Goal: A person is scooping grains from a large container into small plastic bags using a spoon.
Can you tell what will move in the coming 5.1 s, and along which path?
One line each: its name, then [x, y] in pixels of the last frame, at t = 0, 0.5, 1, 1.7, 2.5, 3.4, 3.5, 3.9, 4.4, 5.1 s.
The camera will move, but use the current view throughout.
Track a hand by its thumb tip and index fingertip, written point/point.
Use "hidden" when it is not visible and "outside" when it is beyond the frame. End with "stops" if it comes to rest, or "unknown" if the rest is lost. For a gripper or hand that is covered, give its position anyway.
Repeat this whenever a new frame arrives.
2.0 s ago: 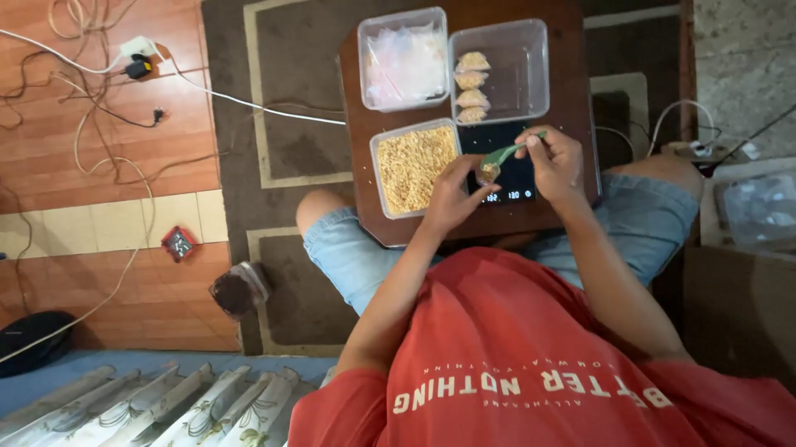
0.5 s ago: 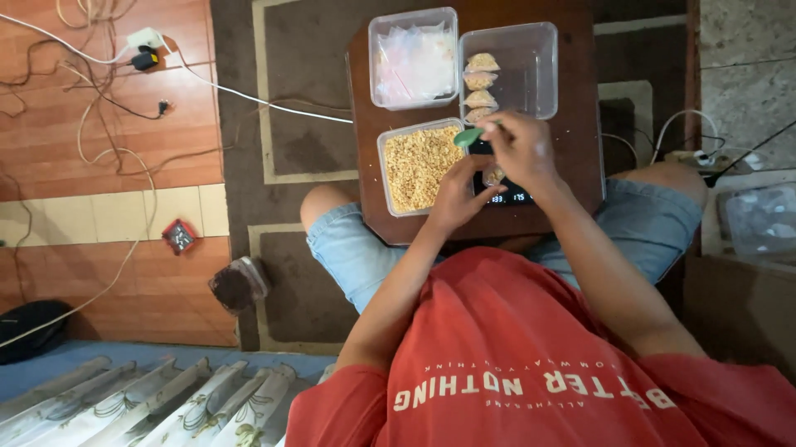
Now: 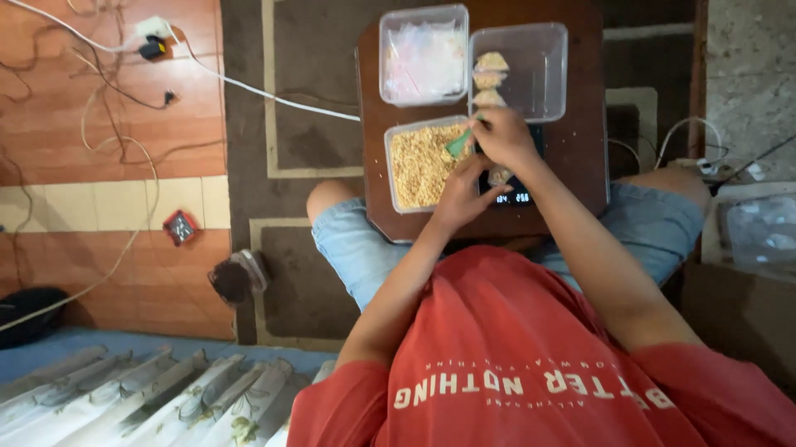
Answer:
green plastic spoon: [465, 138] [497, 131] [526, 147] [522, 158] [522, 154] [503, 141] [488, 136] [457, 132] [460, 137] [512, 145]
right hand: [472, 118]/[467, 134] [517, 117]/[503, 119] [545, 132]/[532, 138] [549, 142]/[536, 147] [546, 142]/[532, 148] [523, 129]/[510, 134] [503, 127]/[493, 129] [462, 126]/[458, 123] [472, 120]/[463, 123] [530, 131]/[519, 134]

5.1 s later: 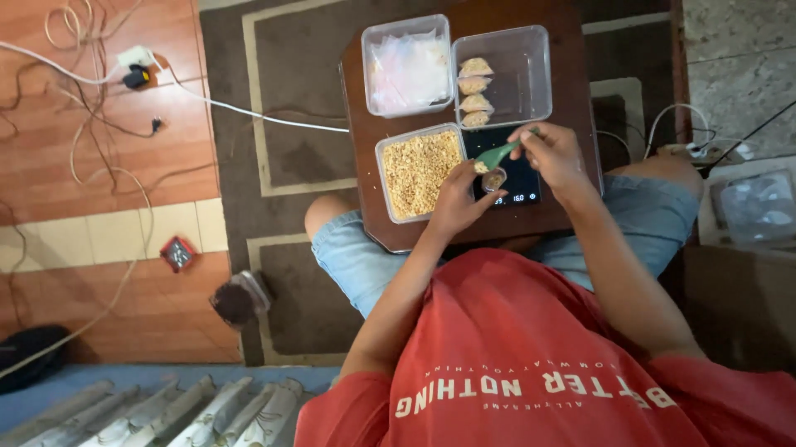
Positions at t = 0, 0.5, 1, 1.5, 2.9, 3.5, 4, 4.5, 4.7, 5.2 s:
green plastic spoon: [505, 150] [516, 155] [516, 157] [517, 158] [513, 164] [513, 147] [447, 133] [447, 146] [453, 141] [483, 142]
right hand: [521, 135]/[511, 139] [539, 139]/[526, 145] [537, 139]/[524, 146] [538, 142]/[525, 145] [534, 148]/[522, 156] [538, 133]/[523, 138] [457, 120]/[450, 121] [451, 137]/[448, 137] [463, 119]/[455, 122] [500, 127]/[488, 128]

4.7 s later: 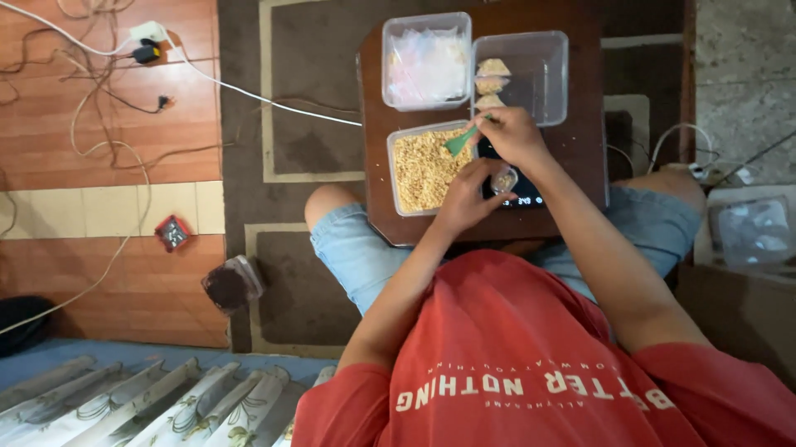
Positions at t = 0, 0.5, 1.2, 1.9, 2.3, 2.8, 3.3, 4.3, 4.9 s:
green plastic spoon: [465, 138] [495, 141] [528, 155] [530, 155] [528, 157] [522, 160] [517, 148] [479, 138] [529, 149]
right hand: [477, 116]/[469, 119] [514, 127]/[501, 127] [549, 140]/[536, 147] [550, 141]/[538, 148] [547, 143]/[534, 150] [538, 147]/[529, 151] [535, 136]/[525, 140] [493, 122]/[481, 124] [550, 135]/[538, 138]

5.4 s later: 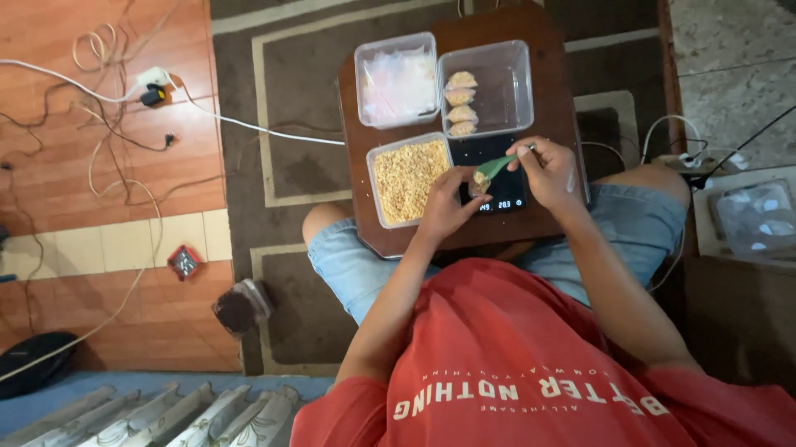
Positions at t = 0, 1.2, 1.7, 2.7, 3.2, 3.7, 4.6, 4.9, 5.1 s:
green plastic spoon: [501, 163] [490, 168] [487, 170] [433, 162] [454, 149] [498, 155] [504, 169] stops
right hand: [520, 149]/[508, 154] [510, 150]/[498, 158] [506, 151]/[495, 161] [437, 150]/[435, 148] [467, 131]/[459, 134] [524, 146]/[509, 145] [527, 163]/[513, 162] stops

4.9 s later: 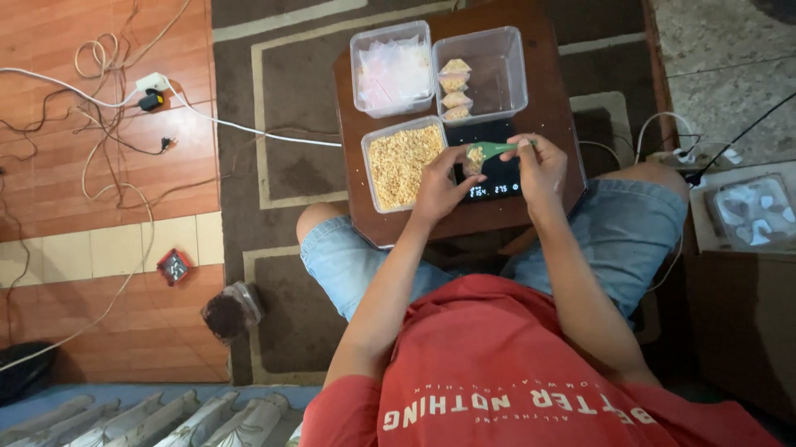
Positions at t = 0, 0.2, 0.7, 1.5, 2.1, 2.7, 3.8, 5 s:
green plastic spoon: [498, 148] [500, 148] [492, 150] [492, 153] [491, 153] [441, 154] [455, 136] [494, 144]
right hand: [522, 142]/[507, 142] [521, 140]/[506, 141] [520, 142]/[502, 144] [519, 145]/[502, 148] [518, 145]/[502, 147] [454, 145]/[445, 148] [472, 122]/[460, 124] [521, 134]/[503, 137]

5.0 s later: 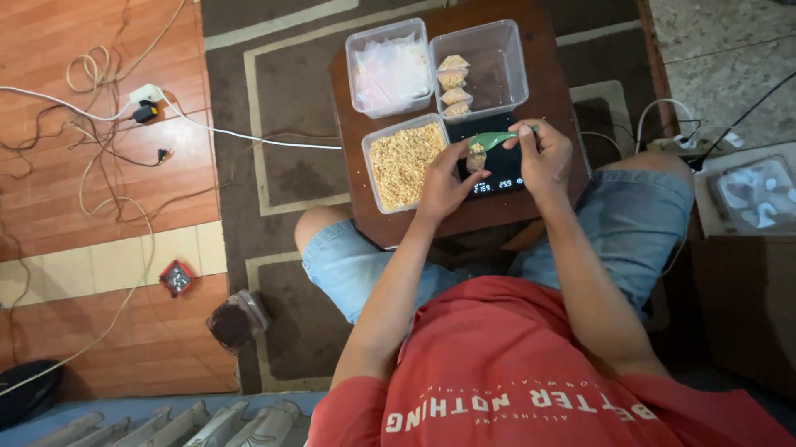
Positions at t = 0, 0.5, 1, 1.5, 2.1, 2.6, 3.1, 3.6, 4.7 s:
green plastic spoon: [500, 138] [498, 141] [486, 149] [415, 172] [412, 171] [465, 137] [507, 136] [502, 139] [476, 159]
left hand: [491, 175]/[475, 138] [490, 175]/[476, 138] [492, 175]/[478, 141] [423, 165]/[423, 166] [428, 158]/[430, 155] [491, 178]/[479, 153] [490, 177]/[477, 144] stops
right hand: [527, 126]/[509, 130] [524, 131]/[509, 137] [502, 134]/[492, 143] [419, 156]/[418, 154] [413, 154]/[417, 156] [486, 120]/[472, 124] [534, 125]/[517, 128] [527, 128]/[512, 132] [486, 149]/[479, 154]

